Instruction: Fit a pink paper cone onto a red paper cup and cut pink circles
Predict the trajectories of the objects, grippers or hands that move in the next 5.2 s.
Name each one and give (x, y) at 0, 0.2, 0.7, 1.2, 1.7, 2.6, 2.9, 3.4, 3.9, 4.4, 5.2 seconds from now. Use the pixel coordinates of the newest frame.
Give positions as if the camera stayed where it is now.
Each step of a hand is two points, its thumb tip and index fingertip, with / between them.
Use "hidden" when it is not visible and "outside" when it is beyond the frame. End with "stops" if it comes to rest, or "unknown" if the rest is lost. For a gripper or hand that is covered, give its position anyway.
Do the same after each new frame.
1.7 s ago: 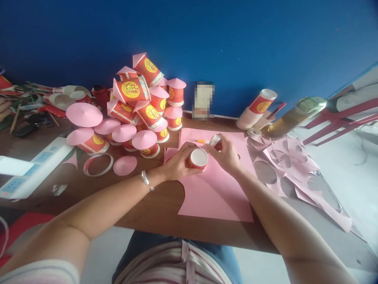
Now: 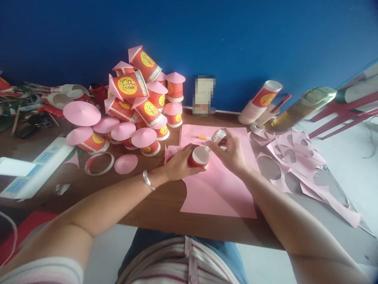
right hand: (204, 141)/(214, 143) (204, 141)/(215, 143) (206, 137)/(217, 141) (204, 140)/(215, 144) (207, 137)/(217, 141) (205, 139)/(216, 143) (205, 140)/(216, 143) (204, 137)/(214, 140) (200, 140)/(210, 142) (209, 134)/(216, 137) (214, 135)/(217, 137)

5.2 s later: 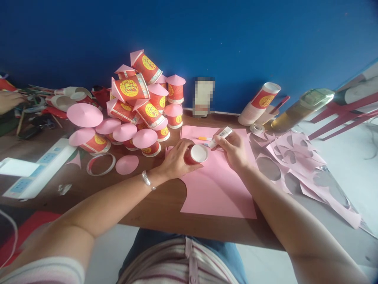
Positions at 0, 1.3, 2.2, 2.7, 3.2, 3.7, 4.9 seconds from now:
white glue tube: (223, 135) (221, 135) (233, 144) (210, 164) (206, 167) (204, 172) (209, 165)
left hand: (203, 166)/(196, 147) (202, 164)/(198, 148) (202, 164)/(196, 135) (212, 170)/(212, 160) (211, 172)/(201, 170) (210, 179)/(193, 178) (169, 161)/(171, 158)
right hand: (214, 136)/(216, 138) (212, 136)/(218, 133) (243, 143)/(234, 144) (222, 158)/(212, 167) (216, 172)/(216, 168) (211, 177)/(202, 171) (214, 171)/(212, 167)

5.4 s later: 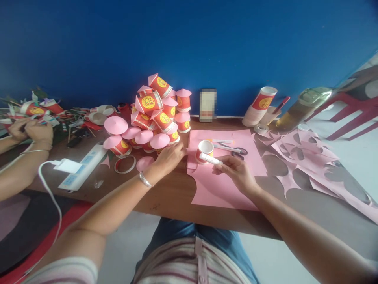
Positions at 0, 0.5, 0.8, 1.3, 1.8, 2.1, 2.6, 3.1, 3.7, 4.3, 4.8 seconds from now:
white glue tube: (211, 159) (208, 160) (209, 160) (208, 162) (237, 133) (235, 132) (223, 133) stops
pink paper cone: (144, 163) (144, 163) (144, 163) (144, 163) (144, 163) (144, 163) (144, 163) (144, 163) (147, 164) (151, 168) (155, 172)
left hand: (181, 153)/(183, 155) (199, 161)/(195, 157) (198, 161)/(195, 157) (201, 167)/(199, 158) (195, 172)/(190, 179) (189, 168)/(192, 166) (186, 165)/(189, 163) (185, 167)/(189, 161) (151, 169)/(145, 154) (153, 171)/(152, 158) (156, 175)/(158, 166)
right hand: (216, 164)/(214, 163) (215, 165)/(213, 164) (215, 164)/(214, 164) (215, 165)/(212, 164) (232, 134)/(230, 131) (230, 135)/(226, 134) (233, 135)/(230, 133) (218, 151)/(216, 141) (210, 159)/(213, 145) (213, 157)/(214, 143) (215, 157)/(215, 142)

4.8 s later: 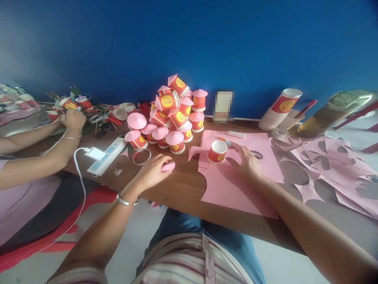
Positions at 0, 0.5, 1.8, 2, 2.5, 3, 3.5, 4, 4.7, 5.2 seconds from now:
pink paper cone: (168, 166) (181, 160) (226, 149) (223, 148) (223, 144) (221, 146) (220, 146) (218, 147) stops
left hand: (168, 169)/(171, 161) (180, 163)/(182, 153) (217, 143)/(213, 140) (217, 142)/(209, 148) (217, 138)/(206, 143) (217, 140)/(207, 144) (216, 143)/(208, 147) stops
right hand: (228, 157)/(228, 142) (229, 156)/(227, 145) (238, 151)/(238, 161) (235, 149)/(236, 160) (235, 139)/(239, 151) (231, 141)/(235, 152) (228, 143)/(232, 154) (226, 144)/(229, 154) stops

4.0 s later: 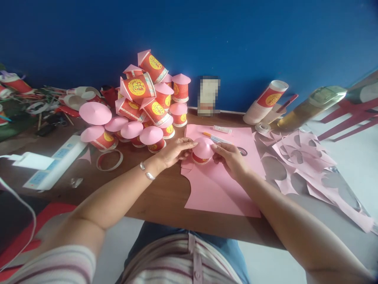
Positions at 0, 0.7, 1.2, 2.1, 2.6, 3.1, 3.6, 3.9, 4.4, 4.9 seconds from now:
left hand: (200, 144)/(192, 148) (201, 144)/(192, 148) (201, 143)/(191, 147) (200, 143)/(192, 148) (192, 140)/(187, 147) (158, 125)/(170, 152) (187, 135)/(184, 138) (189, 138)/(192, 135) (202, 164)/(202, 142) (208, 171)/(201, 138)
right hand: (212, 145)/(215, 154) (212, 145)/(215, 154) (210, 145)/(214, 155) (210, 146)/(213, 154) (215, 142)/(215, 154) (221, 142)/(219, 159) (218, 142)/(219, 156) (218, 142)/(219, 153) (215, 151)/(212, 147) (212, 154)/(211, 138)

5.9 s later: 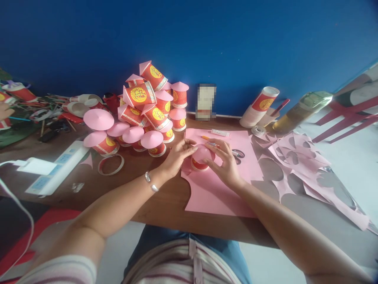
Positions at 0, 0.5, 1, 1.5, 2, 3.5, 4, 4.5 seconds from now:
left hand: (199, 147)/(195, 144) (192, 144)/(190, 139) (199, 155)/(203, 141) (199, 154)/(204, 139) (200, 153)/(206, 141) (203, 159)/(205, 142) (202, 159)/(203, 141) (201, 156)/(202, 140)
right hand: (202, 159)/(202, 145) (207, 157)/(210, 138) (207, 157)/(214, 136) (208, 157)/(215, 136) (208, 157)/(214, 137) stops

